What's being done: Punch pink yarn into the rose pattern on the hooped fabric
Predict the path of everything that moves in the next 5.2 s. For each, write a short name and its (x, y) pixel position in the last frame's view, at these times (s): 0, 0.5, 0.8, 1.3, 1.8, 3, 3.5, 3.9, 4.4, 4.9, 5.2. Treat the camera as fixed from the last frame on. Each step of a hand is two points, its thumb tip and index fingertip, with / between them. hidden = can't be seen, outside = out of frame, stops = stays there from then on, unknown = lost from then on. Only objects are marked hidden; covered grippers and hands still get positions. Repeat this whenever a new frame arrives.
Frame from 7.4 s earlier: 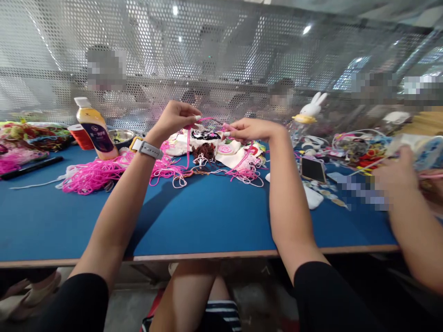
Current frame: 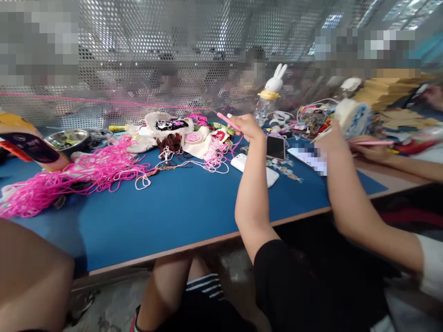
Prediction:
pink punch needle: (229, 122) (227, 116) (183, 112) (182, 119) (160, 122) (162, 119) (175, 98) (215, 100) (232, 90) (180, 102) (167, 116)
pink yarn strand: (104, 101) (114, 99) (165, 136) (158, 167) (214, 115) (231, 118) (195, 109) (192, 117) (194, 121) (193, 165) (192, 169)
right hand: (226, 112)/(228, 126) (226, 113)/(233, 119) (183, 114)/(196, 126) (198, 95)/(206, 114) (246, 109)/(249, 117) (275, 93)/(273, 87) (197, 98)/(200, 121) (216, 68)/(201, 85) (239, 66)/(230, 96) (176, 81)/(178, 113) (161, 120)/(165, 120)

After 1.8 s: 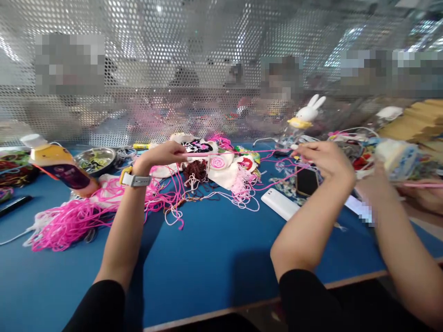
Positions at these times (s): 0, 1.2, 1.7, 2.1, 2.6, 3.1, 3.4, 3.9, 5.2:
pink punch needle: (195, 154) (199, 153) (217, 134) (260, 139) (282, 132) (228, 146) (208, 154) (207, 161) (236, 132)
pink yarn strand: (256, 153) (276, 160) (236, 147) (230, 152) (238, 162) (236, 214) (231, 215) (230, 215) (224, 132)
left hand: (189, 159)/(182, 164) (191, 159)/(189, 166) (207, 143)/(204, 155) (211, 155)/(214, 148) (191, 186)/(211, 168) (216, 139)/(220, 127) (214, 137)/(219, 140) (203, 156)/(202, 157) (235, 189)/(238, 177)
right hand: (291, 148)/(292, 156) (325, 133)/(325, 128) (242, 137)/(237, 157) (268, 109)/(245, 122) (296, 110)/(277, 136) (228, 126)/(224, 156) (201, 158)/(206, 159) (203, 171)/(203, 170) (230, 131)/(225, 139)

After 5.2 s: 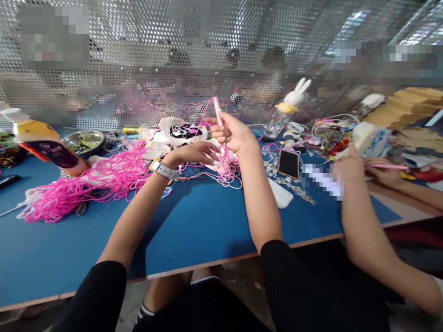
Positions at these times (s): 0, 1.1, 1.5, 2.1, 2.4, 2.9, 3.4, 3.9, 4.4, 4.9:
pink punch needle: (218, 112) (247, 106) (247, 106) (248, 105) (247, 104) (248, 103) (244, 103) (201, 170) (205, 182) (205, 182)
pink yarn strand: (206, 112) (212, 142) (190, 161) (180, 157) (173, 152) (172, 148) (173, 151) (184, 187) (186, 199) (180, 213)
left hand: (216, 166)/(221, 156) (189, 151)/(192, 150) (163, 135)/(159, 138) (141, 129)/(138, 132) (126, 126)/(130, 127) (127, 129)/(129, 126) (120, 119)/(119, 127) (141, 155)/(146, 153) (169, 224)/(175, 222) (157, 203)/(163, 201)
right hand: (212, 111)/(208, 119) (236, 104)/(234, 114) (237, 104)/(237, 115) (238, 103)/(239, 116) (237, 103)/(237, 115) (236, 106)/(238, 115) (235, 113)/(235, 118) (206, 179)/(206, 179) (166, 229)/(160, 225) (179, 199)/(177, 208)

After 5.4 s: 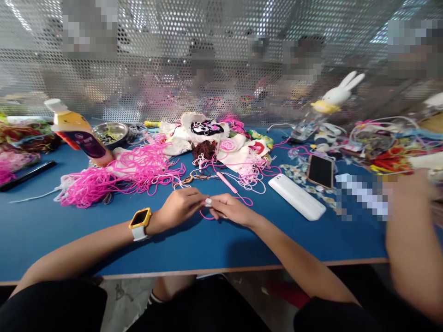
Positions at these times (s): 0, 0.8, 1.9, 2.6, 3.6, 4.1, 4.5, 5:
pink yarn strand: (205, 214) (205, 211) (201, 202) (201, 202) (201, 202) (202, 201) (201, 208) (208, 203)
tangled pink yarn bundle: (114, 177) (114, 177) (114, 177) (112, 176) (100, 177) stops
yellow utility knife: hidden hidden hidden hidden (140, 173) (149, 173) (139, 161) (180, 183)
left hand: (205, 204)/(208, 202) (199, 197)/(202, 192) (189, 217)/(187, 217) (117, 162)/(123, 160) (118, 154)/(118, 151) (144, 179)/(153, 168) (142, 162)/(148, 152) (183, 196)/(182, 170)
right hand: (206, 201)/(215, 217) (206, 201)/(203, 212) (198, 217)/(197, 225) (201, 216)/(197, 221) (201, 218)/(196, 223) (200, 216)/(196, 222) (206, 201)/(202, 208) (217, 182)/(212, 186)

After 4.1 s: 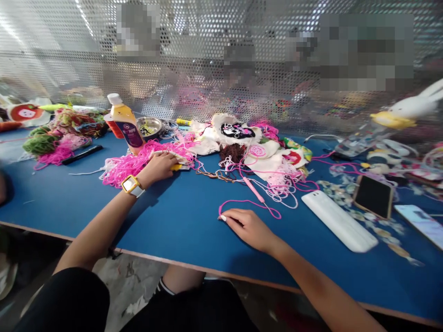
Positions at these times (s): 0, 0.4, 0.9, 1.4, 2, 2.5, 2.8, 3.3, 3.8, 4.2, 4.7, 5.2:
pink yarn strand: (227, 202) (226, 209) (234, 205) (238, 208) (240, 207) (237, 208) (237, 211) (240, 214) (237, 212) (239, 207) (244, 210) (244, 209)
yellow utility knife: (176, 167) (175, 154) (206, 180) (204, 178) (208, 189) (219, 203) (219, 207) (219, 210) (218, 207) (217, 202) (219, 200) (222, 195)
left hand: (172, 171)/(180, 163) (179, 155)/(184, 147) (208, 194)/(210, 168) (206, 191)/(207, 170) (210, 192)/(213, 184) (223, 214)/(229, 196) (220, 212)/(226, 210) (219, 215)/(224, 214) (221, 213)/(224, 210) (220, 209)/(222, 205) (220, 208)/(223, 203) (215, 206)/(223, 189)
right hand: (224, 217)/(218, 222) (232, 203)/(226, 209) (247, 186)/(240, 189) (251, 184)/(246, 182) (255, 182)/(247, 180) (249, 188)/(242, 186) (249, 187)/(243, 185) (247, 190)/(239, 189) (244, 192)/(235, 191) (246, 192)/(238, 191) (245, 190)/(243, 194) (242, 193)/(241, 198)

